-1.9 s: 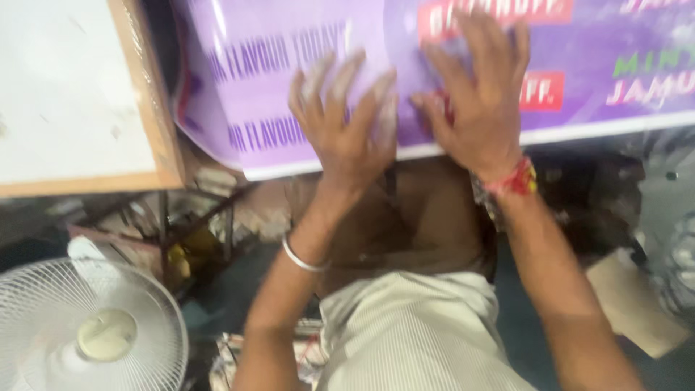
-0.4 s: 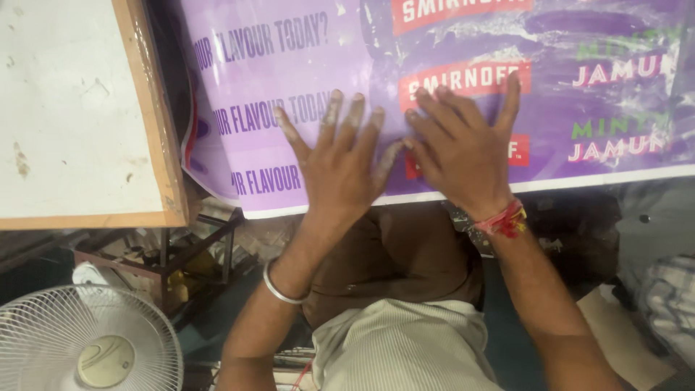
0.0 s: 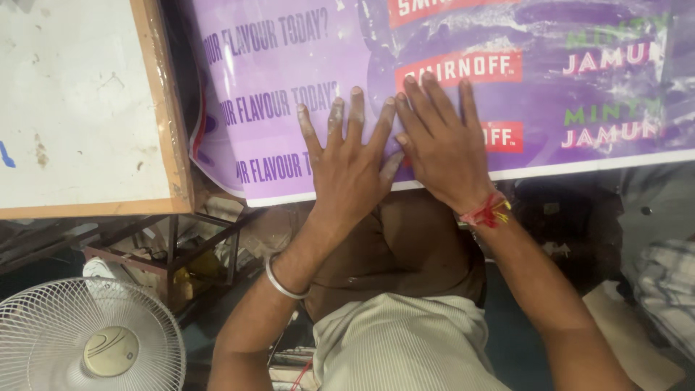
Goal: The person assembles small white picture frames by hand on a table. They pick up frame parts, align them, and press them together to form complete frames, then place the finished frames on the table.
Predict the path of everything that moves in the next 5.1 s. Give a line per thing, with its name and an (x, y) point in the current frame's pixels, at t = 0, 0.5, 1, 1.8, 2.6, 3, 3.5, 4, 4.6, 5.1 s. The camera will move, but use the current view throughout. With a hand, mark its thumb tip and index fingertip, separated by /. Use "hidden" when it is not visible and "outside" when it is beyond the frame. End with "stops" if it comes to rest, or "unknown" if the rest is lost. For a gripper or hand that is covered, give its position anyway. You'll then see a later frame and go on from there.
left hand: (398, 150)/(390, 100) (395, 149)/(389, 93) (387, 144)/(388, 95) (388, 145)/(391, 99) (396, 147)/(394, 87) (403, 145)/(397, 85) (411, 139)/(394, 86) (411, 137)/(396, 82) (412, 136)/(395, 86) (400, 124)/(388, 128)
right hand: (396, 133)/(403, 101) (387, 139)/(401, 100) (390, 141)/(408, 96) (396, 142)/(406, 113) (398, 145)/(415, 93) (402, 140)/(417, 93) (401, 139)/(415, 108) (410, 135)/(419, 104) (412, 131)/(420, 101) (416, 132)/(426, 104)

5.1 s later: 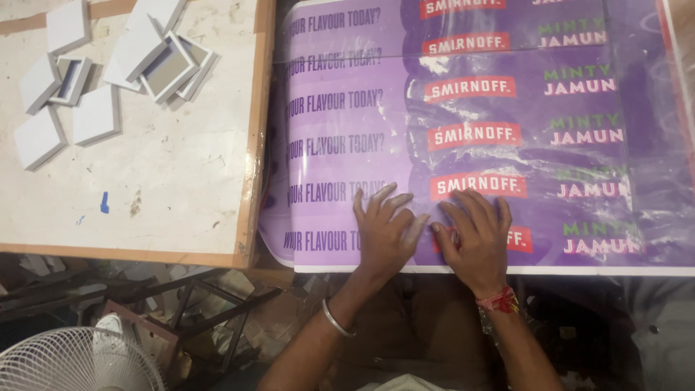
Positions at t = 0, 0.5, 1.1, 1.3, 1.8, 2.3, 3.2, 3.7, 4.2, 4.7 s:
left hand: (423, 217)/(413, 219) (414, 218)/(426, 204) (425, 219)/(427, 211) (425, 221)/(427, 213) (424, 223)/(424, 217) (425, 223)/(425, 214) (420, 220)/(417, 209) (419, 219)/(416, 209) (429, 221)/(426, 211) (435, 222)/(431, 209)
right hand: (435, 225)/(445, 205) (454, 221)/(443, 221) (461, 225)/(452, 224) (462, 228)/(455, 226) (457, 230)/(454, 228) (460, 231)/(453, 228) (457, 230)/(452, 228) (459, 232)/(454, 230) stops

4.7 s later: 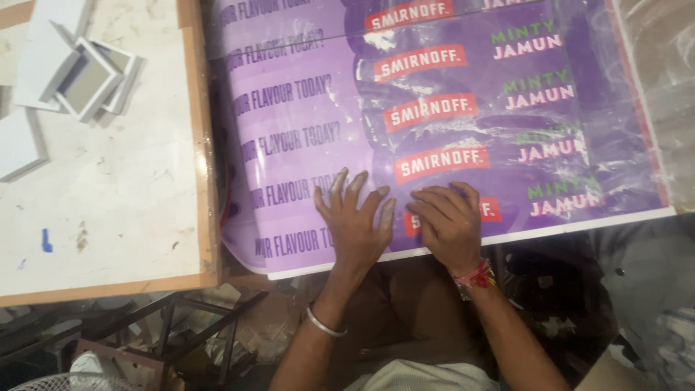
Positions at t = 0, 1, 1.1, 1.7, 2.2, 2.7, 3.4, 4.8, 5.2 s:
small white cardboard frame box: hidden hidden hidden hidden hidden (552, 128) (463, 159) (409, 189) (398, 185)
left hand: (390, 202)/(385, 190) (390, 202)/(386, 191) (389, 201)/(385, 190) (391, 199)/(385, 187) (391, 198)/(385, 187) (393, 199)/(387, 189) (381, 199)/(382, 187) (406, 193)/(391, 158) (392, 222)/(358, 196)
right hand: (419, 206)/(412, 205) (417, 202)/(408, 201) (417, 202)/(409, 201) (415, 200)/(409, 198) (418, 200)/(410, 198) (419, 201)/(411, 199) (453, 191)/(462, 183) (404, 226)/(405, 161) (394, 205)/(414, 151)

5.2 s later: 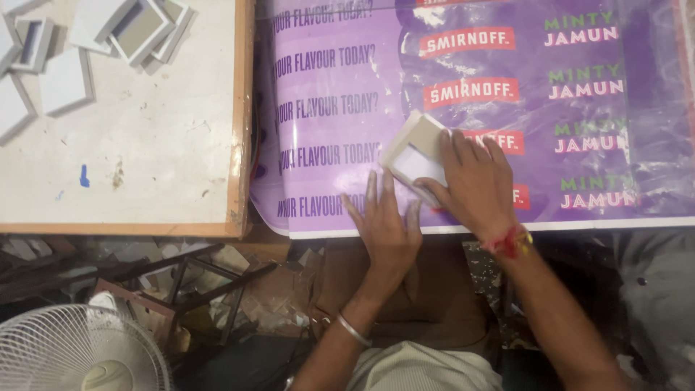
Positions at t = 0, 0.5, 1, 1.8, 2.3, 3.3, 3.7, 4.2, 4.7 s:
small white cardboard frame box: (429, 159) (434, 172) (422, 169) (409, 172) (395, 188) (392, 196) (389, 194) (390, 187) (385, 178)
left hand: (415, 201)/(385, 170) (403, 162)/(402, 111) (442, 193)/(396, 145) (403, 204)/(344, 177) (358, 180)/(311, 150) (422, 162)/(384, 104) (391, 137)/(350, 104) (368, 187)/(351, 170) (374, 230)/(360, 217)
right hand: (420, 183)/(448, 131) (452, 191)/(426, 129) (442, 171)/(419, 137) (429, 210)/(409, 132) (397, 239)/(387, 153) (390, 238)/(400, 179) (383, 236)/(388, 161) (382, 233)/(383, 157) (371, 219)/(392, 151)

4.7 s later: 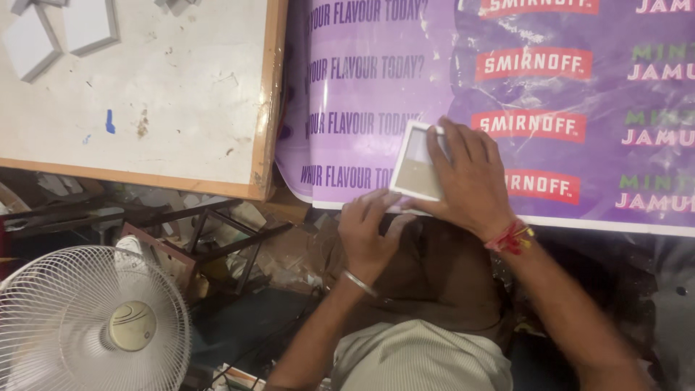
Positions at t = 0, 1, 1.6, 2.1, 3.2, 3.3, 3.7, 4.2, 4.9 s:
small white cardboard frame box: (429, 163) (451, 143) (459, 144) (461, 143) (464, 149) (464, 152) (467, 149) (475, 149) (467, 163)
left hand: (404, 214)/(391, 200) (417, 188)/(414, 151) (420, 172)/(418, 159) (410, 172)/(419, 144) (432, 162)/(428, 140) (438, 174)/(417, 152) (413, 164)/(385, 138) (411, 160)/(413, 132) (498, 176)/(467, 113)
right hand: (403, 202)/(435, 129) (449, 186)/(462, 176) (447, 187)/(456, 176) (458, 189)/(459, 177) (501, 182)/(461, 156) (500, 177)/(466, 140) (494, 178)/(473, 140) (470, 202)/(467, 169) (461, 205)/(465, 202)

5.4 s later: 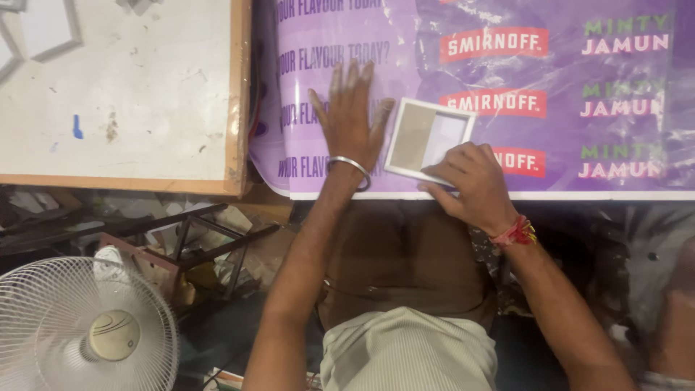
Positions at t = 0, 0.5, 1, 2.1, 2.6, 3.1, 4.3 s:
small white cardboard frame box: hidden (658, 58) (661, 53) (424, 150) (428, 147) (418, 126) (413, 144)
left hand: (394, 100)/(370, 64) (384, 98)/(368, 72) (394, 106)/(381, 82) (423, 135)/(425, 103) (439, 163)/(409, 116) (404, 189)/(368, 159) (415, 178)/(388, 124)
right hand: (427, 188)/(432, 177) (426, 47)/outside (576, 96)/(651, 57) (436, 192)/(439, 103) (438, 186)/(432, 122) (411, 186)/(443, 109) (434, 189)/(410, 119)

